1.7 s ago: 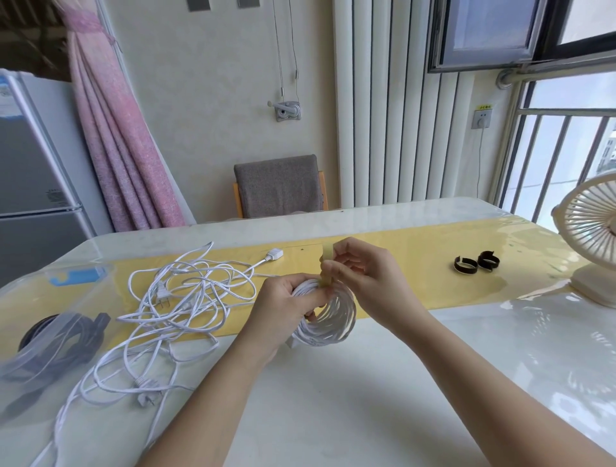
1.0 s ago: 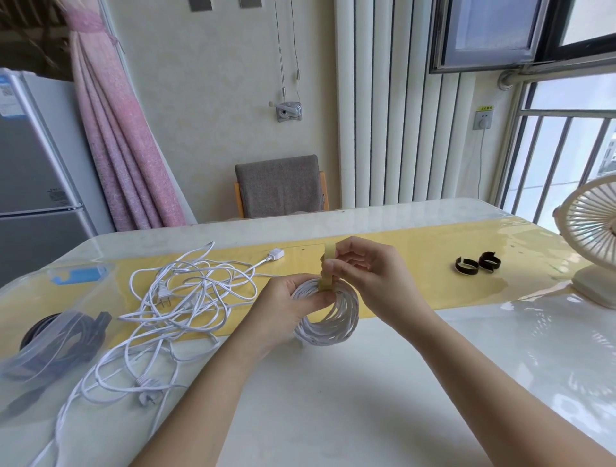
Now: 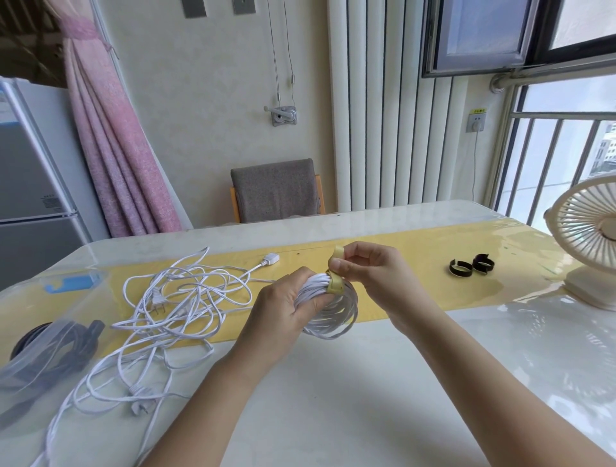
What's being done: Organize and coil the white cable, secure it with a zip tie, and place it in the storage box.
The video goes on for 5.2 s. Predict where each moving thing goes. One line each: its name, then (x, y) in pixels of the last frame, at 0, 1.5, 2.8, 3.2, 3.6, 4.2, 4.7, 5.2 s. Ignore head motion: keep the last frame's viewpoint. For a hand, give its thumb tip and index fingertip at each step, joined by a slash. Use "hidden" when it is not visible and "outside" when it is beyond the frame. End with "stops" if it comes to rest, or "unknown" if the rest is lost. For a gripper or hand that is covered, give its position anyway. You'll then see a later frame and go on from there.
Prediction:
coiled white cable: (328, 306) (328, 314) (335, 322) (334, 321) (332, 325) (304, 296) (224, 290) (162, 281)
yellow cable tie strap: (336, 279) (337, 293) hidden hidden (339, 315) (300, 289) (263, 263) (208, 256)
left hand: (335, 293)/(324, 291) (333, 302)/(323, 298) (328, 305)/(328, 304) (318, 299)/(323, 293) (316, 301)/(328, 290) (302, 277)/(301, 269) (224, 263)/(217, 283) (148, 256)/(149, 278)
right hand: (329, 263)/(333, 269) (326, 279)/(328, 276) (315, 276)/(339, 312) (315, 293)/(318, 325) (323, 307)/(326, 331) (311, 281)/(317, 308) (221, 279)/(207, 300) (174, 270)/(218, 235)

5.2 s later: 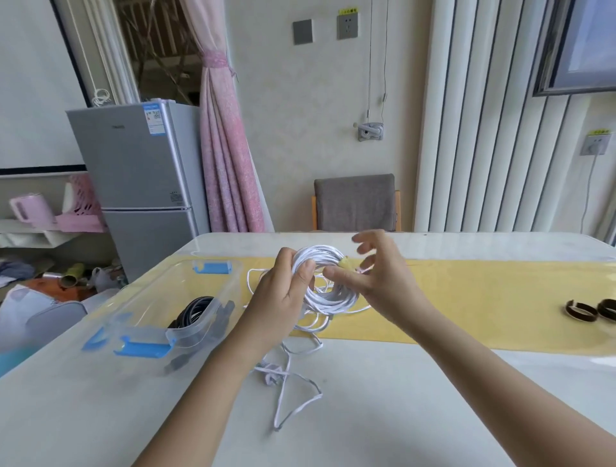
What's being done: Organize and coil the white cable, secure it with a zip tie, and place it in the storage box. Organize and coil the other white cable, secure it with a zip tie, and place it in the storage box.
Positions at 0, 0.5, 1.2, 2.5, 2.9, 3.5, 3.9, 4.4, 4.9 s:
coiled white cable: (324, 280) (326, 276) (310, 276) (193, 287) (203, 289) (192, 294) stops
yellow cable tie strap: (348, 264) (342, 263) (333, 262) hidden hidden hidden hidden hidden hidden
long white extension cord: (287, 364) (287, 364) (287, 364) (287, 364) (287, 364) (285, 361) (346, 326) (385, 322) (416, 336)
left hand: (310, 259)/(303, 275) (312, 260)/(313, 271) (298, 255)/(300, 262) (181, 271)/(182, 295) (203, 285)/(177, 304) (277, 356)/(272, 353) (328, 301)/(316, 308) (322, 266)/(323, 275) (396, 252)/(391, 270)
right hand: (322, 272)/(349, 246) (333, 263)/(333, 257) (308, 270)/(298, 266) (353, 317)/(351, 305) (353, 318)/(351, 304) (297, 376)/(307, 374) (379, 295)/(380, 306) (537, 276)/(521, 286) (466, 234)/(461, 254)

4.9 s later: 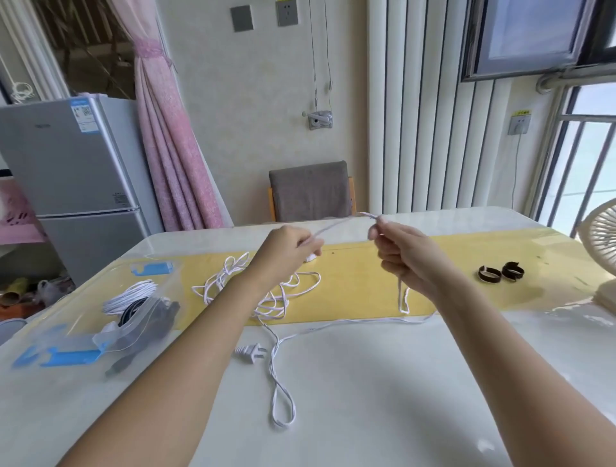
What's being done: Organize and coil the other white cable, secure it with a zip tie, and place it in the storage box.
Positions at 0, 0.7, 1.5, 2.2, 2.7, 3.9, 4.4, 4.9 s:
long white extension cord: (332, 313) (331, 289) (347, 301) (338, 306) (349, 310) (351, 311) (356, 310) (359, 307)
long white extension cord: (241, 284) (286, 267) (251, 238) (275, 267) (234, 264) (272, 273) (266, 275) (243, 266)
left hand: (321, 238)/(318, 256) (314, 183)/(307, 190) (249, 238)/(223, 222) (265, 253)/(269, 260) (224, 236)/(210, 250) (282, 257)/(262, 260) (254, 252)/(250, 262) (213, 233)/(225, 254)
right hand: (377, 217)/(372, 236) (365, 234)/(380, 201) (468, 210)/(446, 226) (312, 306)/(315, 267) (413, 225)/(401, 238) (389, 238)/(378, 245) (405, 273)/(390, 258) (362, 248)/(352, 253)

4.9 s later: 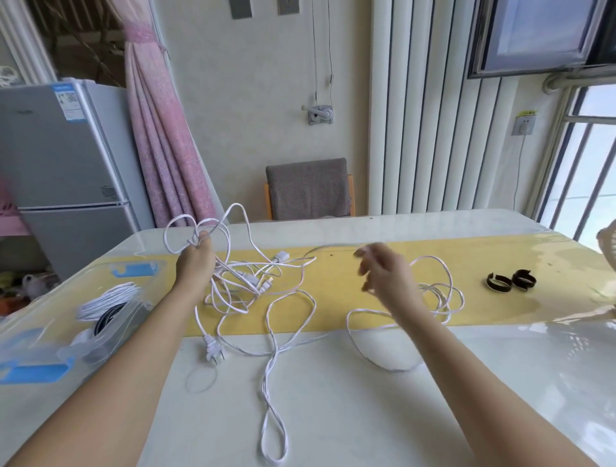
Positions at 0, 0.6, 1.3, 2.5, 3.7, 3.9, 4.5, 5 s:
long white extension cord: (361, 318) (354, 318) (390, 315) (412, 320) (405, 301) (426, 300) (412, 311) (403, 321)
long white extension cord: (234, 270) (242, 272) (222, 246) (259, 290) stops
left hand: (202, 232)/(214, 255) (217, 235)/(228, 255) (177, 224)/(174, 227) (294, 339)/(294, 343) (274, 247)/(282, 267) (319, 270)/(314, 293) (218, 253)/(223, 269) (317, 259)/(271, 265)
right hand: (365, 252)/(353, 258) (368, 281)/(351, 264) (413, 220)/(420, 229) (344, 309)/(337, 289) (391, 254)/(397, 225) (315, 278)/(309, 260) (432, 252)/(418, 247) (380, 222)/(382, 257)

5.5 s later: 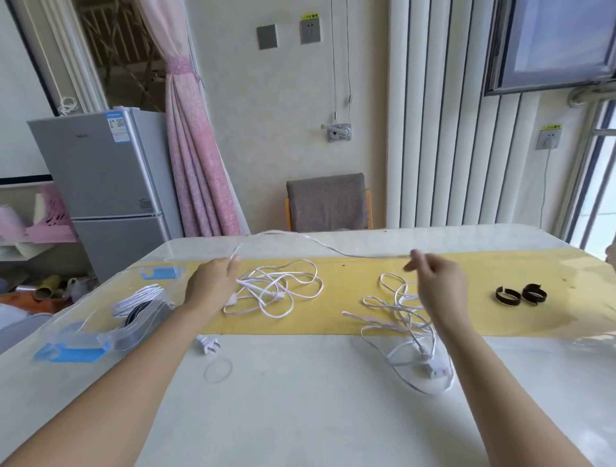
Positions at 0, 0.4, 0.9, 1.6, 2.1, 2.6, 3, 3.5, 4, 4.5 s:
long white extension cord: (409, 323) (413, 317) (399, 328) (415, 321) (396, 331) (401, 343) (413, 330) (423, 327) (419, 330) (422, 324)
long white extension cord: (274, 287) (274, 287) (274, 287) (261, 309) (258, 305) (271, 299) (276, 304) (265, 283) (273, 294) (272, 297)
left hand: (235, 254)/(230, 279) (343, 266)/(329, 293) (261, 281)/(260, 294) (310, 276)/(309, 283) (267, 312)/(254, 290) (277, 304)/(257, 316) (296, 305)/(280, 315) (249, 267)/(232, 266) (296, 294)/(284, 287) (305, 286)/(297, 279)
right hand: (415, 252)/(404, 271) (329, 278)/(321, 272) (433, 226)/(424, 239) (311, 278)/(311, 278) (415, 254)/(417, 249) (381, 257)/(369, 265) (297, 323)/(298, 319) (342, 261)/(329, 270) (346, 277)/(338, 291) (325, 320)/(324, 329)

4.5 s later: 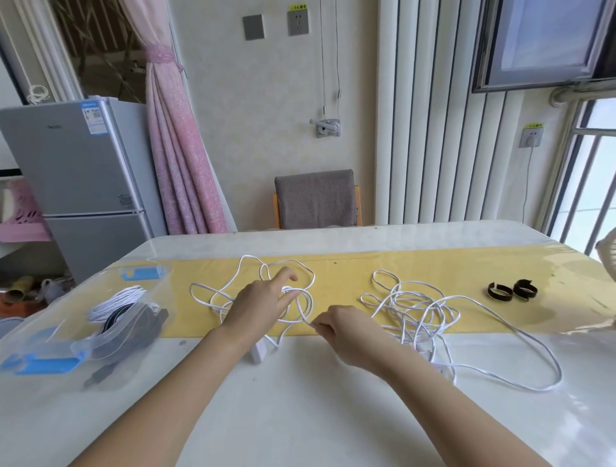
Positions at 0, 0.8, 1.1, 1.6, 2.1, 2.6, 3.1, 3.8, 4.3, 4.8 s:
long white extension cord: (419, 323) (398, 326) (395, 330) (404, 331) (408, 327) (407, 335) (407, 335) (407, 335) (409, 341) (409, 329)
long white extension cord: (265, 299) (271, 284) (273, 294) (271, 296) (267, 296) (255, 298) stops
left hand: (298, 285)/(290, 279) (189, 245)/(187, 259) (223, 264)/(215, 255) (346, 326)/(339, 305) (249, 293)/(221, 277) (367, 286)/(364, 280) (309, 266)/(294, 287) (294, 334)/(273, 354) (357, 353)/(339, 350) (427, 392)/(421, 391)
right hand: (319, 321)/(318, 330) (431, 240)/(417, 242) (413, 247)/(397, 251) (401, 239)/(389, 242) (445, 226)/(435, 223) (376, 248)/(374, 259) (432, 232)/(440, 244) (457, 368)/(460, 375) (468, 366)/(480, 370) (528, 385)/(536, 417)

